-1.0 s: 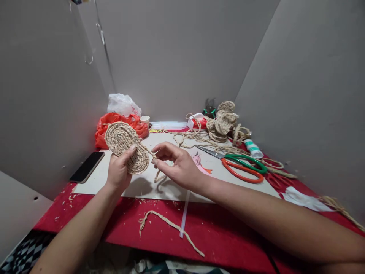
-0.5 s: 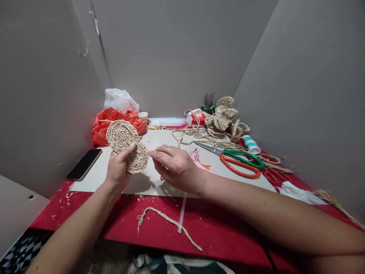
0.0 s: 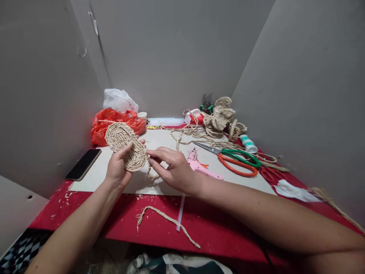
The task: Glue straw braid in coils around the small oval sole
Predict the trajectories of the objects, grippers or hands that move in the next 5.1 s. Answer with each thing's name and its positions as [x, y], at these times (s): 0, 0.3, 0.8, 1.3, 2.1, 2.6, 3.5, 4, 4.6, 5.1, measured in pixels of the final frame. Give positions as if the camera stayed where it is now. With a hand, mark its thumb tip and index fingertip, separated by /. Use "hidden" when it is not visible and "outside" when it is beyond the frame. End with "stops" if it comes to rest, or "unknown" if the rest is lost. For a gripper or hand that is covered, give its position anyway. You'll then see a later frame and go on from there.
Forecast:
oval woven straw sole: [126, 145] [128, 147] [130, 147] [133, 149] [127, 149] [126, 144] [152, 127] [143, 135] [135, 132] [145, 139]
long straw braid: [149, 167] [149, 170] [151, 172] [154, 175] [151, 169] [148, 168] [163, 176] [172, 173] [163, 163] [159, 160]
left hand: [133, 143]/[137, 139] [134, 144]/[138, 139] [135, 145]/[139, 142] [139, 148]/[140, 143] [135, 146]/[134, 143] [135, 142]/[130, 138] [163, 152]/[161, 140] [164, 160]/[157, 135] [157, 148]/[144, 131] [157, 152]/[149, 148]
right hand: [152, 160]/[144, 156] [152, 160]/[147, 156] [151, 163]/[149, 157] [156, 166]/[152, 164] [151, 164]/[146, 158] [150, 162]/[150, 157] [161, 155]/[162, 148] [165, 156]/[165, 151] [165, 169]/[160, 169] [160, 160]/[158, 163]

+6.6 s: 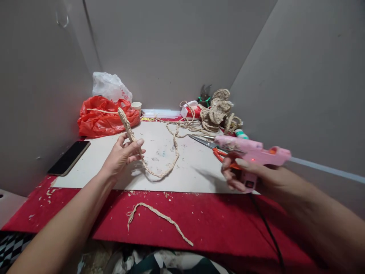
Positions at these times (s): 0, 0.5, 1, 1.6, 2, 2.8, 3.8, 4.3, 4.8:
oval woven straw sole: [129, 131] [132, 136] [138, 139] [138, 142] [138, 142] [139, 142] [140, 141] stops
long straw braid: [162, 175] [159, 174] [159, 176] [159, 178] [160, 178] [161, 179] [162, 182] stops
pink hot glue gun: [252, 155] [190, 167] [187, 167] [184, 167] [184, 168] [184, 166] [185, 165] [185, 162] [185, 160]
left hand: [142, 142]/[134, 135] [134, 134]/[141, 138] [137, 135]/[145, 141] [138, 137]/[146, 143] [138, 137]/[147, 144] [141, 138]/[148, 145] [144, 142]/[150, 147] [148, 143]/[150, 149] [148, 145]/[150, 147]
right hand: [233, 156]/[224, 165] [174, 176]/[164, 166] unknown

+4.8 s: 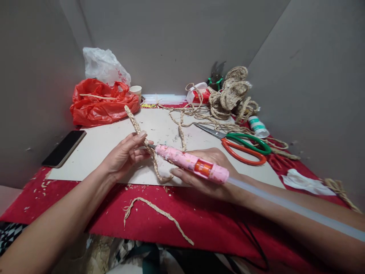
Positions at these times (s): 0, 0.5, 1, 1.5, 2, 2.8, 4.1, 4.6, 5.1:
oval woven straw sole: [137, 127] [113, 119] [68, 100] [78, 105] [122, 124] [141, 138] [146, 139] [144, 143] [145, 146]
long straw braid: [162, 179] [155, 167] [147, 159] [153, 154] [149, 154] [153, 151] [159, 147] [160, 151] [162, 154]
pink hot glue gun: [192, 163] [205, 150] [221, 154] stops
left hand: [145, 135]/[147, 137] [114, 117]/[126, 121] [78, 108]/[101, 105] [94, 115]/[106, 112] [133, 130]/[131, 129] [149, 145]/[142, 143] [145, 140]/[141, 136] [144, 147]/[143, 135] [144, 160]/[154, 145]
right hand: [172, 171]/[183, 179] [201, 154]/[211, 158] unknown

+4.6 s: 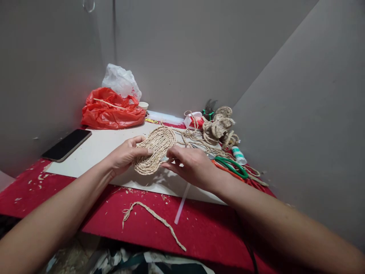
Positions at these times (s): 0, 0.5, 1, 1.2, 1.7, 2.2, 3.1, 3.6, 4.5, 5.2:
oval woven straw sole: [155, 150] [155, 152] [155, 150] [154, 143] [148, 138] [142, 135] [139, 133] [140, 132] [143, 136] [145, 138]
long straw braid: [167, 159] [168, 162] [175, 142] [178, 129] [178, 128] [177, 125] [172, 122] [175, 125] [177, 126] [179, 130]
green and orange scissors: [226, 164] [226, 164] [226, 164] [226, 164] [222, 162] [219, 160] [233, 169] [194, 166] stops
left hand: [155, 153]/[154, 143] [155, 164]/[163, 153] [156, 162]/[162, 154] [157, 156]/[161, 147] [150, 146]/[155, 138] [144, 141]/[149, 134] [140, 137]/[146, 129] [141, 137]/[148, 128] [143, 140]/[150, 134] [147, 143]/[151, 138]
right hand: [163, 165]/[171, 161] [160, 169]/[171, 161] [161, 166]/[170, 154] [161, 158]/[170, 144] [187, 143]/[191, 126] [225, 169]/[223, 161] [224, 174]/[223, 171] [183, 176]/[191, 171] [180, 173]/[190, 169] [183, 175]/[191, 172]

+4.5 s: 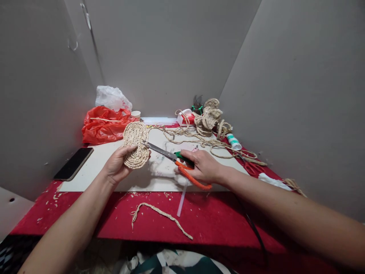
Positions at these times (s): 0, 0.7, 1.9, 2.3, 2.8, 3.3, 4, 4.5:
oval woven straw sole: [136, 145] [138, 146] [143, 147] [141, 148] [144, 149] [136, 146] [133, 144] [132, 141]
long straw braid: [162, 130] [165, 134] [170, 139] [170, 135] [169, 138] [169, 138] [168, 143] [170, 146]
pink hot glue gun: [195, 151] [195, 151] [195, 151] [195, 151] [195, 151] [195, 151] [195, 151] [193, 163]
green and orange scissors: [181, 161] [183, 162] [187, 166] [181, 162] [181, 164] [195, 143] [213, 142] [213, 142]
left hand: [137, 148]/[142, 142] [140, 150]/[143, 144] [148, 153]/[149, 147] [149, 159]/[149, 151] [150, 160]/[149, 151] [143, 152]/[142, 145] [139, 148]/[139, 142] [136, 145]/[137, 136]
right hand: [175, 170]/[185, 165] [178, 172]/[187, 168] [182, 173]/[190, 168] [178, 170]/[185, 159] [177, 173]/[186, 165] [189, 147]/[197, 148] [170, 145]/[170, 145] [191, 158]/[194, 159]

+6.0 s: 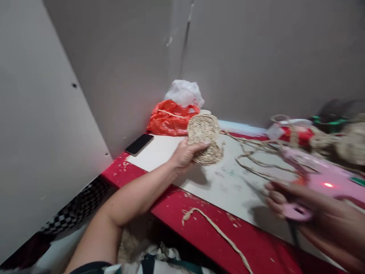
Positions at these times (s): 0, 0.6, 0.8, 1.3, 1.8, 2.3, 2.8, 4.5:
oval woven straw sole: [204, 139] [216, 143] [218, 146] [212, 141] [207, 135] [209, 137] [209, 138] [202, 132]
pink hot glue gun: [325, 179] [283, 144] [292, 149] [305, 145] [298, 157] [293, 154] [291, 154] [286, 162]
left hand: [211, 142]/[206, 134] [226, 149]/[219, 140] [227, 152]/[224, 143] [219, 147]/[214, 138] [212, 137]/[207, 133] [214, 140]/[210, 135] [214, 140]/[212, 135] [207, 134]/[204, 128]
right hand: [274, 171]/[284, 189] [239, 154]/[241, 159] [242, 157]/[242, 161] [272, 148]/[255, 154] [271, 161]/[240, 159] [267, 159]/[239, 153] [263, 159]/[239, 155] [257, 168]/[261, 184]

